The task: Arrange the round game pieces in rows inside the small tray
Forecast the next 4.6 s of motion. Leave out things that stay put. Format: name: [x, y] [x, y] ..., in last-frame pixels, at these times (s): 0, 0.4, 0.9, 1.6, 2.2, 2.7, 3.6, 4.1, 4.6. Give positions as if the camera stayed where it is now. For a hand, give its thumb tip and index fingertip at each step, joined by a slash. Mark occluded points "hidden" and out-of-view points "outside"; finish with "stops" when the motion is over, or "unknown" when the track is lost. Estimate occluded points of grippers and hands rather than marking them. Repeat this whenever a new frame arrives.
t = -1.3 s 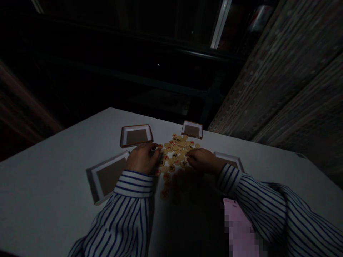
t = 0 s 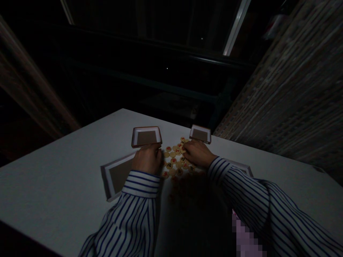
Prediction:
round wooden game piece with red character: hidden [183, 148] [181, 150] [163, 154] [158, 169] hidden hidden hidden hidden
left hand: [160, 150]/[161, 146] [160, 150]/[164, 146] [173, 153]/[173, 147] [165, 156]/[164, 152] [159, 171]/[157, 171] [158, 172]/[158, 170] [187, 159]/[188, 156] [190, 161]/[190, 160] [198, 165]/[198, 157]
right hand: [185, 153]/[185, 152] [184, 150]/[184, 149] [182, 147]/[180, 150] [182, 149]/[179, 154] [192, 152]/[190, 155] [205, 154]/[201, 155] [204, 166]/[206, 162] [206, 163]/[207, 164] [201, 159]/[196, 159]

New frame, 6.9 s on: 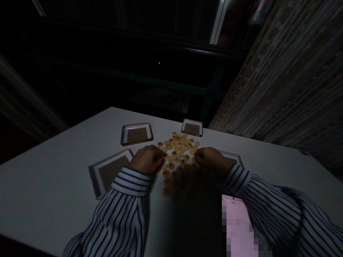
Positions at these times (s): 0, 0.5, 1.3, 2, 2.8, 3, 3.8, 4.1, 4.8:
round wooden game piece with black character: hidden [163, 166] [164, 154] [163, 148] [164, 147] [166, 147] [171, 151] [174, 152] [179, 155]
left hand: [163, 158]/[165, 155] [161, 170]/[166, 162] [165, 157]/[166, 150] [163, 150]/[166, 145] [165, 150]/[167, 146] [168, 150]/[169, 145] [170, 151]/[173, 144] [173, 152]/[175, 146] [181, 162]/[182, 150]
right hand: [197, 158]/[197, 160] [197, 154]/[195, 157] [195, 154]/[194, 157] [192, 155]/[191, 157] [192, 154]/[189, 156] [192, 154]/[189, 156] [195, 152]/[192, 154] [199, 148]/[195, 148] [212, 148]/[206, 147]

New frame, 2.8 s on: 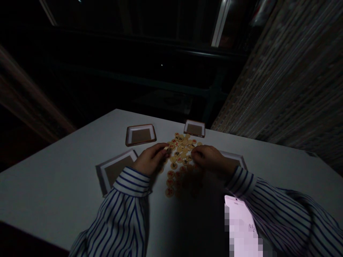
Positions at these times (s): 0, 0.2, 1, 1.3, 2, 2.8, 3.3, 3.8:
round wooden game piece with black character: [167, 148] [169, 148] [174, 151] [177, 152] [182, 155] [181, 154] [199, 152] hidden
left hand: [168, 150]/[170, 146] [171, 150]/[172, 146] [173, 151]/[175, 145] [175, 152]/[178, 147] [184, 162]/[185, 150] [187, 160]/[182, 152] [208, 156]/[199, 151] [230, 150]/[224, 147]
right hand: [194, 154]/[192, 157] [194, 154]/[192, 156] [197, 153]/[194, 155] [202, 148]/[197, 149] [214, 148]/[208, 148] [231, 149]/[225, 146] [239, 148]/[231, 144] [244, 147]/[235, 142]

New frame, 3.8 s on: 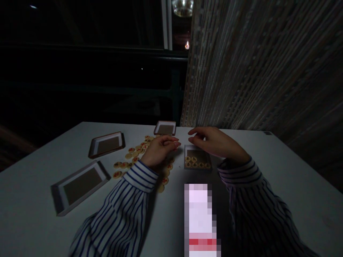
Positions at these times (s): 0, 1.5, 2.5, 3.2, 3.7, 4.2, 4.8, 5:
round wooden game piece with black character: hidden [193, 146] [200, 155] [199, 156] hidden hidden hidden hidden
left hand: [181, 144]/[179, 143] [192, 144]/[191, 142] [186, 153]/[189, 152] [186, 154]/[189, 152] [184, 156]/[189, 153] [190, 156]/[191, 158] [190, 159]/[193, 159] [190, 160]/[193, 160]
right hand: [190, 139]/[187, 136] [194, 149]/[191, 144] [202, 156]/[202, 154] [202, 157]/[203, 158] stops

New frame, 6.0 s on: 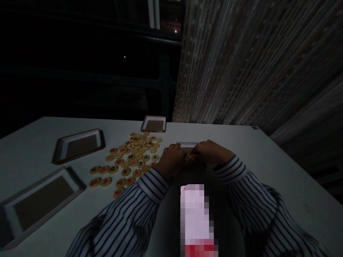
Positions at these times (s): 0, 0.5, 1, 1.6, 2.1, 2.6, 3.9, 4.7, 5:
left hand: [184, 158]/[185, 158] [183, 159]/[185, 158] [184, 159]/[186, 158] [184, 158]/[186, 157] [184, 158]/[186, 157] [176, 147]/[179, 146] [164, 129]/[164, 128] [120, 145]/[122, 143] [123, 147]/[127, 145]
right hand: [200, 156]/[195, 157] [200, 157]/[195, 158] [200, 157]/[194, 157] [200, 157]/[195, 158] [200, 157]/[194, 158] [201, 146]/[198, 146] [200, 133]/[198, 135] [195, 134]/[192, 133] [192, 131]/[190, 128]

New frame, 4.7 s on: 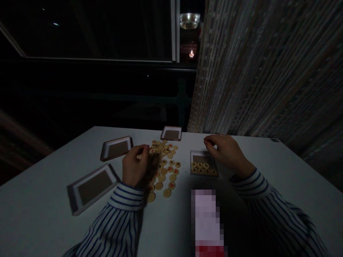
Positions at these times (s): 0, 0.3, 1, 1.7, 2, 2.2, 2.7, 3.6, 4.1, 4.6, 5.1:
round wooden game piece with black character: [178, 164] [178, 164] [178, 164] [178, 164] [178, 164] [178, 164] [178, 163] [179, 155] [180, 148] stops
left hand: [148, 148]/[149, 147] [150, 150]/[152, 149] [172, 153]/[176, 153] unknown
right hand: [207, 142]/[204, 141] [204, 140]/[202, 138] [187, 149]/[185, 147] [182, 165]/[183, 162] [180, 167]/[182, 163] [180, 167]/[181, 163] [179, 167]/[181, 163] [180, 157]/[183, 154] [181, 152]/[183, 147] stops

